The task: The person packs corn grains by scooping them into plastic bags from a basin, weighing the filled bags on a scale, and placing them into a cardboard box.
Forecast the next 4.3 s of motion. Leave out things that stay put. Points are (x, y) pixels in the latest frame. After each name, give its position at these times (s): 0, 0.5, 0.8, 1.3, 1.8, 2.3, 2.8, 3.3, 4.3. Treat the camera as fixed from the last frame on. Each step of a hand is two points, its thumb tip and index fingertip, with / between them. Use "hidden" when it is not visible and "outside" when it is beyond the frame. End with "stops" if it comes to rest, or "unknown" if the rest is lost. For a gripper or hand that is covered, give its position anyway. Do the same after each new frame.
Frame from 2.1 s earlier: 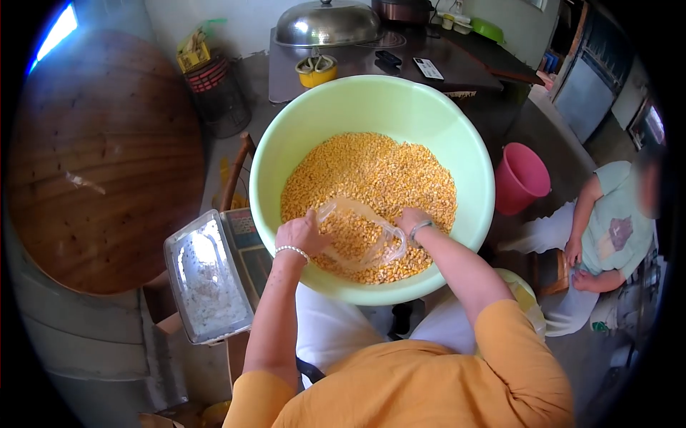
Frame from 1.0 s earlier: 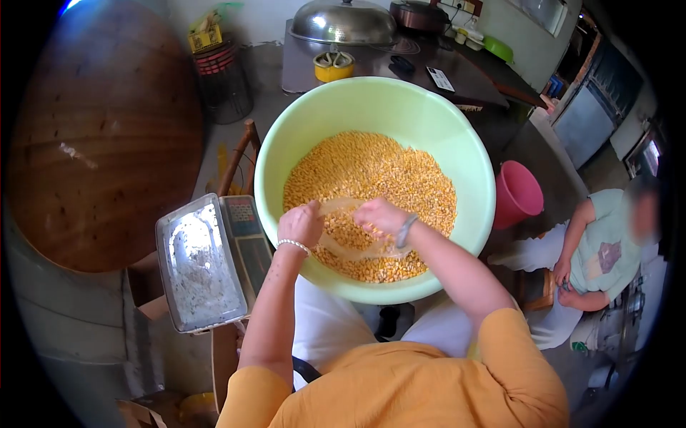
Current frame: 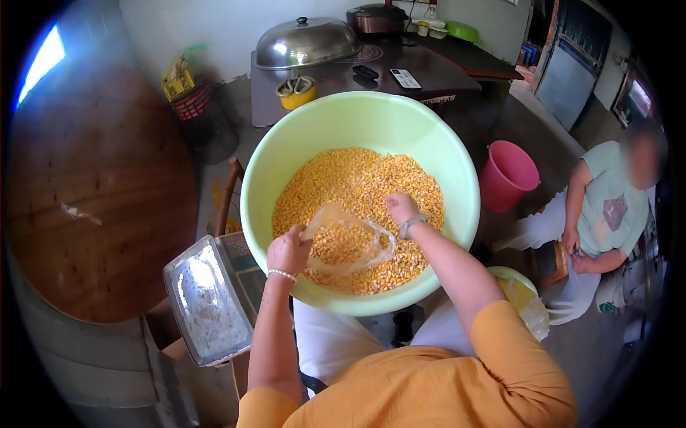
clear plastic bag with corn kernels: (347, 242) (344, 243) (346, 246) (343, 245) (335, 254) (345, 245) (346, 245) (346, 244) (335, 248)
right hand: (389, 205)/(386, 202) (378, 244)/(380, 238) (374, 237)/(378, 241) (360, 191)/(361, 204) (320, 231)/(308, 231) (391, 210)/(387, 209) (376, 246)/(377, 241) (375, 227)/(379, 235) (339, 230)/(333, 229)

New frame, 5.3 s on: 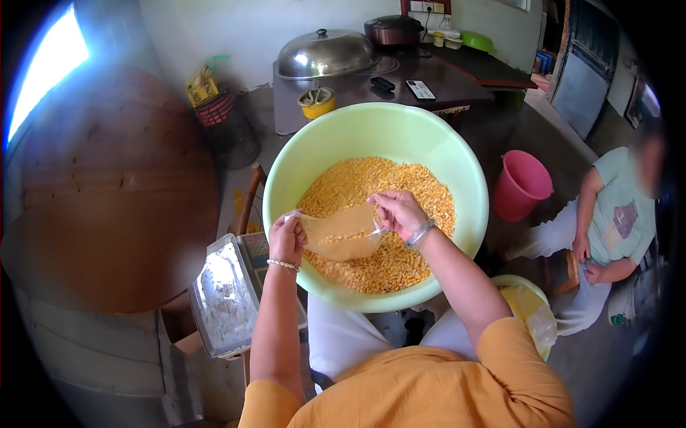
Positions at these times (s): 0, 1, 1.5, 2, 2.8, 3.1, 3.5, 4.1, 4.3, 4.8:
clear plastic bag with corn kernels: (341, 232) (351, 243) (351, 242) (277, 225) (220, 298) (214, 305) (225, 297) (222, 291) (227, 287) (221, 291)
left hand: (298, 216)/(301, 213) (320, 241)/(317, 244) (313, 236)/(312, 239) (227, 224)/(232, 229) (205, 324)/(207, 325) (194, 311)/(192, 304) (208, 312)/(209, 304) (227, 310)/(229, 303) (227, 307)/(232, 297) (248, 305)/(248, 298)
right hand: (378, 195)/(370, 202) (385, 212)/(382, 219) (387, 218)/(384, 225) (292, 166)/(288, 169) (204, 261)/(202, 258) (204, 290)/(195, 292) (236, 280)/(220, 280) (241, 278)/(224, 279) (275, 267)/(262, 268) (386, 214)/(380, 211)

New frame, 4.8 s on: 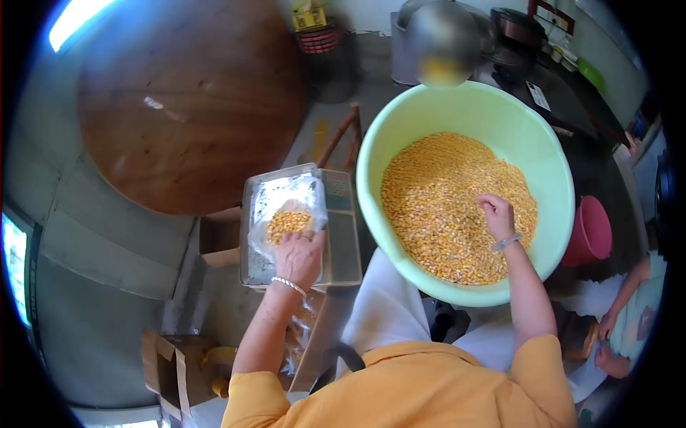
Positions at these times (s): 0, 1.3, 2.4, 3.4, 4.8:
left hand: (316, 247)/(318, 239) (443, 206)/(452, 218) (258, 212)/(265, 210) (441, 246)/(436, 249) (260, 206)/(271, 205)
right hand: (484, 204)/(479, 199) (467, 230)/(466, 227) stops

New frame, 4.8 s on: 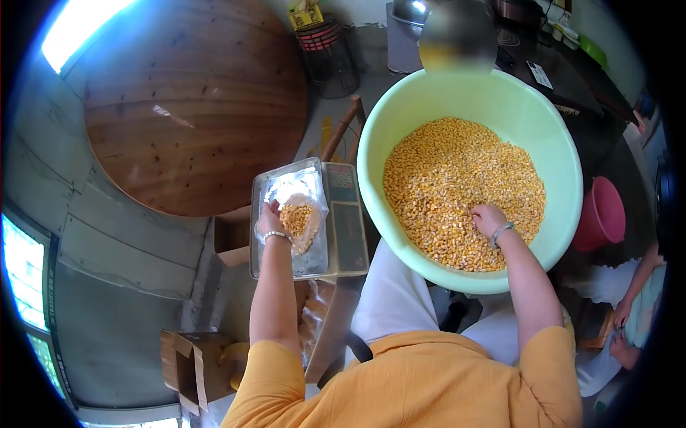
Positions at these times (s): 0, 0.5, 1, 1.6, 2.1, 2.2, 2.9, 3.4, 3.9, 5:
clear plastic bag with corn kernels: (297, 219) (297, 219) (297, 219) (297, 219) (297, 219) (297, 219) (298, 210) (300, 214) (298, 210) (455, 219)
left hand: (266, 202)/(276, 200) (432, 229)/(426, 226) (460, 241)/(460, 227) (261, 262)/(258, 259) (272, 246)/(278, 255) (281, 240)/(283, 251) (305, 173)/(309, 176) (333, 182)/(331, 185) (284, 171)/(280, 176) (477, 186)/(474, 188)
right hand: (475, 216)/(472, 215) (476, 216)/(473, 215) (465, 242)/(467, 242) (467, 223)/(463, 215) (467, 223)/(463, 216) (467, 224)/(463, 217) (469, 216)/(467, 210) (471, 217)/(467, 216) (474, 212)/(469, 212) (455, 211)/(456, 191)

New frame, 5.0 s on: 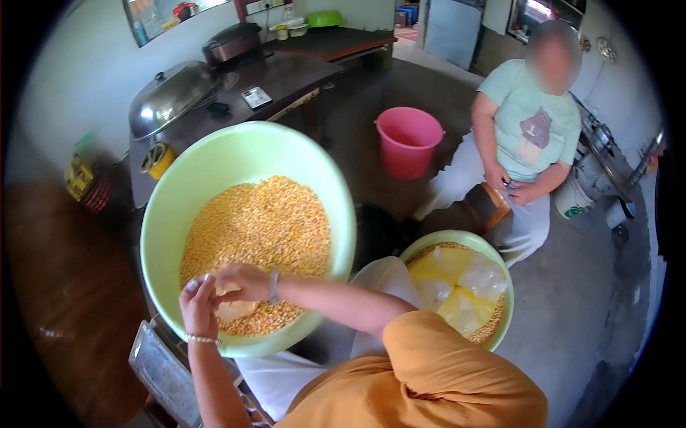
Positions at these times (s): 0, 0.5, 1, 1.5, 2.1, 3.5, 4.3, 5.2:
clear plastic bag with corn kernels: (232, 304) (229, 295) (243, 304) (246, 295) (250, 301) (248, 288) (195, 318) outside
left hand: (209, 278)/(209, 282) (196, 299)/(193, 303) (236, 275)/(233, 274) (239, 299)/(212, 268) (227, 284)/(233, 279) (237, 287)/(230, 276) (173, 318)/(177, 319) outside
right hand: (226, 299)/(214, 285) (225, 270)/(225, 276) (227, 301)/(224, 299) (221, 275)/(227, 295) (235, 279)/(235, 278) (231, 279)/(235, 280) (258, 257)/(260, 258) (266, 285)/(267, 282)

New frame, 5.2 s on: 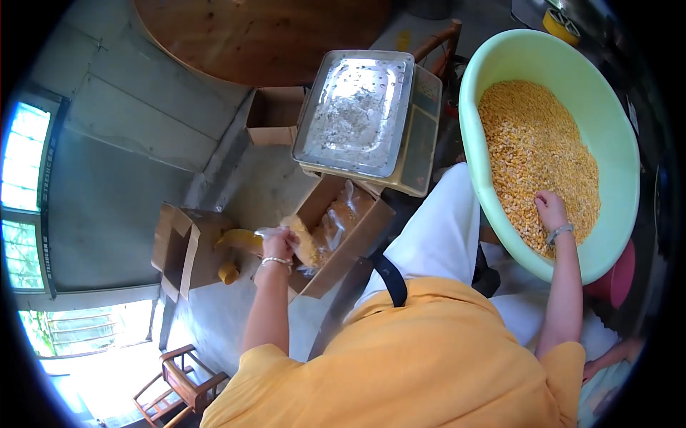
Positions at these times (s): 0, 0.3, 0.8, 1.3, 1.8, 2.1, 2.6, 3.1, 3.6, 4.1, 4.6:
clear plastic bag with corn kernels: (299, 242) (325, 225) (345, 207) hidden hidden hidden hidden hidden hidden hidden hidden
empty clear plastic bag: hidden hidden hidden hidden (550, 365) (550, 365) (540, 359) (582, 376) hidden (611, 235) (578, 206)
left hand: (284, 227)/(285, 227) (312, 217)/(312, 217) (344, 219)/(344, 219) (350, 213)/(346, 214) (379, 211)/(384, 210) (401, 210)/(405, 211) (419, 209)/(425, 208) (451, 217)/(461, 220) (578, 289)/(589, 248) (572, 155)/(567, 159) (545, 139)/(547, 151)
right hand: (537, 199)/(537, 197) (537, 199)/(537, 198) (537, 201)/(536, 197) (591, 252)/(590, 253) (545, 354)/(542, 355) (528, 351)/(528, 352) (526, 341)/(522, 344) (560, 370)/(560, 370) (619, 301)/(622, 296) (612, 227)/(607, 211) (626, 244)/(632, 230)

